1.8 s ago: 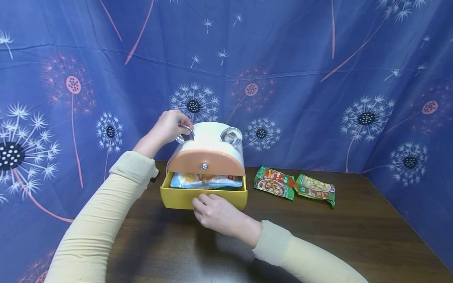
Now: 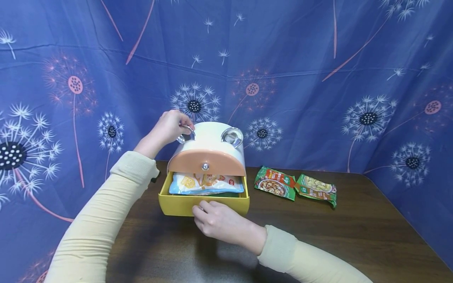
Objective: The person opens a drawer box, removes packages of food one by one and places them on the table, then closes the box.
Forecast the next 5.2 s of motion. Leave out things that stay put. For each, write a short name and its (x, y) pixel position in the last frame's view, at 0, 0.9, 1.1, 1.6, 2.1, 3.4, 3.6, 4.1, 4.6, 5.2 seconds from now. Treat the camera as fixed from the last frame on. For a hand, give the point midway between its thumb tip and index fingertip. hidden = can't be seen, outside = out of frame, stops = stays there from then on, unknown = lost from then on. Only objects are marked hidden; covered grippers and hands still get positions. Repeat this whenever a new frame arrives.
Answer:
blue and white snack packet: (206, 184) (206, 184) (206, 184) (206, 184) (206, 184) (206, 184) (206, 184) (206, 184) (206, 184) (184, 184)
right hand: (201, 216) (201, 218) (201, 221) (200, 222) (198, 224) (195, 224) (200, 206) (205, 192) (207, 200) (202, 197)

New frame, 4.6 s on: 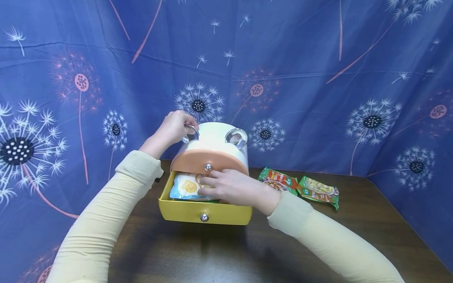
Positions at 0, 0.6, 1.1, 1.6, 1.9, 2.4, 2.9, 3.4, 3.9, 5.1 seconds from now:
right hand: (211, 199) (205, 197) (204, 193) (205, 192) (205, 192) (204, 190) (204, 189) (203, 190) (203, 187) (219, 178)

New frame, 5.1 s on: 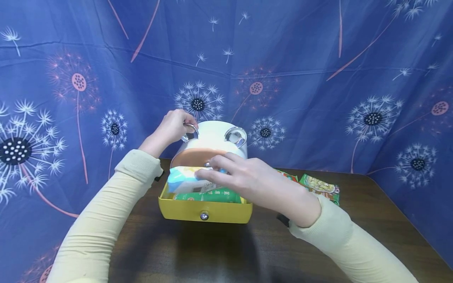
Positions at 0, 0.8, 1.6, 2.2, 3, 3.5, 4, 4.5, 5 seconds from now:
blue and white snack packet: (198, 180) (227, 169) (263, 162) (280, 161) (275, 174) (272, 183) (269, 189) (266, 193) (265, 191)
right hand: (218, 177) (251, 167) (288, 164) (304, 162) (294, 175) (290, 184) (284, 189) (280, 194) (278, 195)

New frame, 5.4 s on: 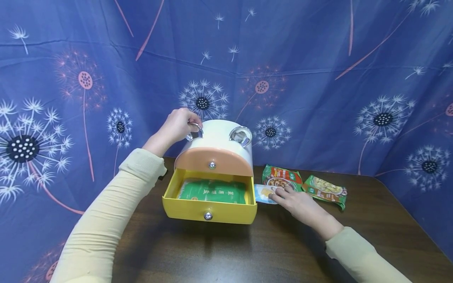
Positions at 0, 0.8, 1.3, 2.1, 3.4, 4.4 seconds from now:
blue and white snack packet: (270, 195) (278, 199) (279, 202) (278, 203) (262, 213) (262, 213)
right hand: (283, 200) (281, 210) (283, 215) (279, 216) (255, 185) (232, 184)

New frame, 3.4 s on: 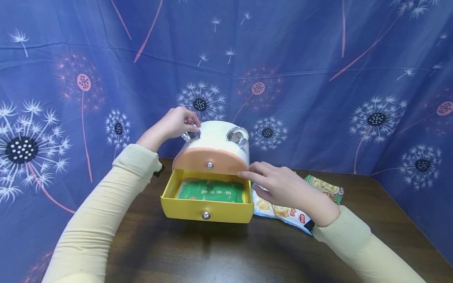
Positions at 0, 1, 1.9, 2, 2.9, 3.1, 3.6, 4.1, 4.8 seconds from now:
flat green sachet: (210, 192) (210, 192) (210, 192) (210, 192) (210, 192) (210, 192) (197, 190) stops
left hand: (202, 128) (201, 128) (193, 126) stops
right hand: (251, 184) (230, 183) (214, 188) (213, 189) (208, 200) (207, 201) (207, 203) (208, 202) (212, 197)

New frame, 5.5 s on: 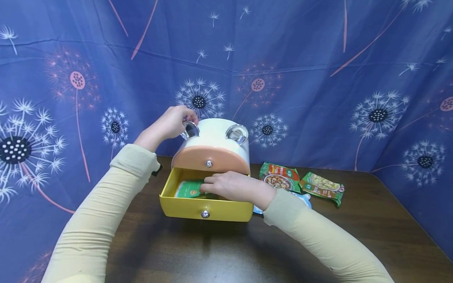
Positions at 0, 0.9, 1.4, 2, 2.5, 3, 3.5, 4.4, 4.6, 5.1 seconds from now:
flat green sachet: (195, 189) (197, 189) (195, 189) (194, 188) (191, 190) (185, 192) (183, 193) (198, 192) (202, 191) (219, 185)
right hand: (210, 194) (212, 191) (212, 190) (212, 187) (210, 190) (207, 194) (212, 192) (234, 186) (241, 185) (253, 185)

